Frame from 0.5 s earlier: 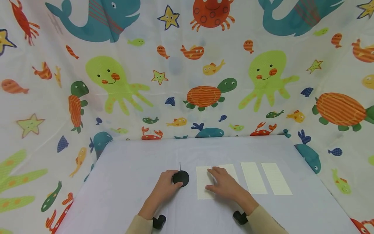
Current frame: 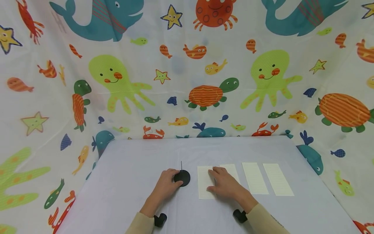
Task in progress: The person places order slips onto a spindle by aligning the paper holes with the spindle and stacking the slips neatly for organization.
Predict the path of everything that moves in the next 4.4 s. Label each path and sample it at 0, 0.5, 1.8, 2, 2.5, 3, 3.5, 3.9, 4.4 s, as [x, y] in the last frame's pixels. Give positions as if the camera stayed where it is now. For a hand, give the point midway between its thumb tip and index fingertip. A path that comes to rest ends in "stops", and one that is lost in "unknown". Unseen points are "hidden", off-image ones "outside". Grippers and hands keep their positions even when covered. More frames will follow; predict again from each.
white lined order slip: [206, 183] [206, 183] [204, 184] [204, 184] [204, 184] [206, 182] [206, 178] [206, 177] [204, 175]
right hand: [206, 181] [206, 182] [206, 184] [206, 183] [205, 181] [205, 180] [206, 178] [205, 177] [204, 173]

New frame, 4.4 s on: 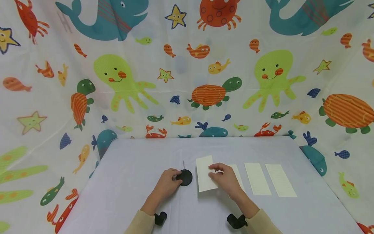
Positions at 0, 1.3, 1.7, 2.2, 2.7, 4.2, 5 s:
white lined order slip: [206, 174] [200, 167] [195, 168] [192, 171] [191, 172] [191, 178] [190, 185]
left hand: [178, 179] [176, 165] [177, 156] [180, 154] [179, 156] [179, 165] [179, 171]
right hand: [206, 172] [201, 165] [196, 166] [193, 169] [191, 172] [191, 179] [191, 190]

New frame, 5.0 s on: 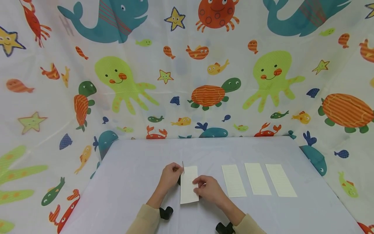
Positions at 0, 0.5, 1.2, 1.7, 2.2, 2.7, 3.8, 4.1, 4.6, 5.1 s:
left hand: [179, 170] [179, 173] [179, 174] [181, 177] stops
right hand: [191, 189] [192, 193] [192, 194] [192, 194] [199, 194] [211, 189] [231, 178] stops

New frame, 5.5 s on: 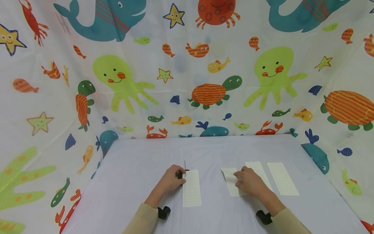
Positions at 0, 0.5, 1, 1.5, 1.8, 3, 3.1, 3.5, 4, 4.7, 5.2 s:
white lined order slip: [233, 181] [231, 182] [229, 182] [227, 181] [225, 181] [216, 169] [215, 168] [215, 167] [211, 167] [204, 168] [201, 171]
left hand: [182, 178] [182, 179] [182, 179] [182, 178] [182, 178] [181, 177] [181, 177] [181, 177] [181, 177] [178, 170] [178, 158]
right hand: [233, 182] [231, 179] [230, 179] [228, 179] [226, 177] [219, 168] [219, 168] [218, 166] [214, 166] [207, 166] [202, 168]

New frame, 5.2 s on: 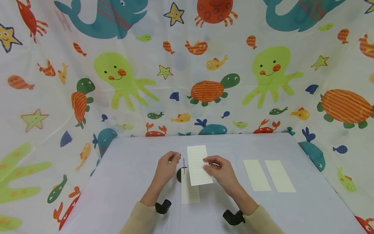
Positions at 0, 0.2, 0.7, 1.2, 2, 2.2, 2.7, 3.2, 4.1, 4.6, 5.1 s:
white lined order slip: [199, 165] [196, 166] [190, 166] [189, 166] [189, 168] [190, 169] [191, 173] [191, 178] [190, 185] [189, 187] [189, 188]
right hand: [201, 164] [198, 165] [192, 166] [190, 166] [190, 168] [190, 169] [192, 175] [192, 179] [192, 188] [192, 191] [193, 193]

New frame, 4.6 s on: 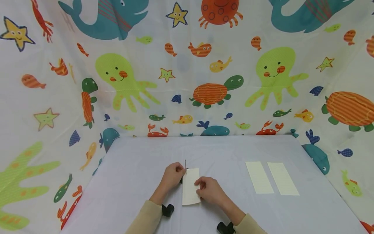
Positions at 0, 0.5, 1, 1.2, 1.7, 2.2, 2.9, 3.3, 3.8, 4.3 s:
right hand: [193, 190] [194, 192] [194, 193] [194, 194] [197, 196] [207, 193] [225, 189] [234, 184] [246, 178] [255, 176]

